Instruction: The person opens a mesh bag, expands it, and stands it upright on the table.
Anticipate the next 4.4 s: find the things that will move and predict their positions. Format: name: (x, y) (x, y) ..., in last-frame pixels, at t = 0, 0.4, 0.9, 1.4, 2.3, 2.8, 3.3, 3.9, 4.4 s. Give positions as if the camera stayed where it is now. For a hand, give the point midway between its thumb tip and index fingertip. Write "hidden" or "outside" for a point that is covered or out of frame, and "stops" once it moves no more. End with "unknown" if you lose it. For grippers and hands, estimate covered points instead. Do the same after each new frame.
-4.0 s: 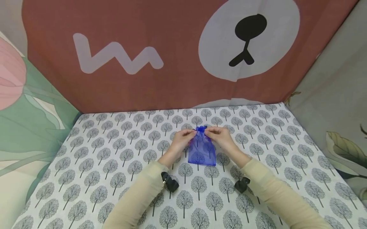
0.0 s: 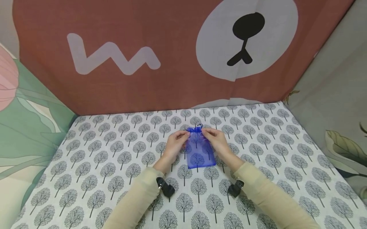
blue mesh drawstring bag: (199, 149) (197, 150) (193, 152) (196, 151) (193, 149) (193, 145) (192, 145) (191, 143) (196, 141)
left hand: (191, 133) (191, 134) (189, 134) (189, 134) (185, 133) (183, 131) (183, 130) (181, 127) (183, 126)
right hand: (204, 131) (203, 133) (201, 136) (204, 134) (205, 133) (208, 131) (207, 130) (207, 129) (210, 125)

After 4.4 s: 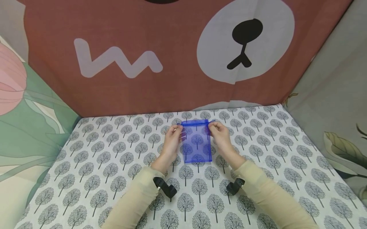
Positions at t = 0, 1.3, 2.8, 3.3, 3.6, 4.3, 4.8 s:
blue mesh drawstring bag: (197, 141) (192, 146) (194, 139) (195, 137) (194, 137) (194, 134) (193, 134)
left hand: (184, 127) (182, 130) (186, 141) (185, 137) (184, 136) (186, 134) (187, 135)
right hand: (210, 126) (207, 132) (204, 139) (206, 136) (206, 137) (206, 132) (205, 132)

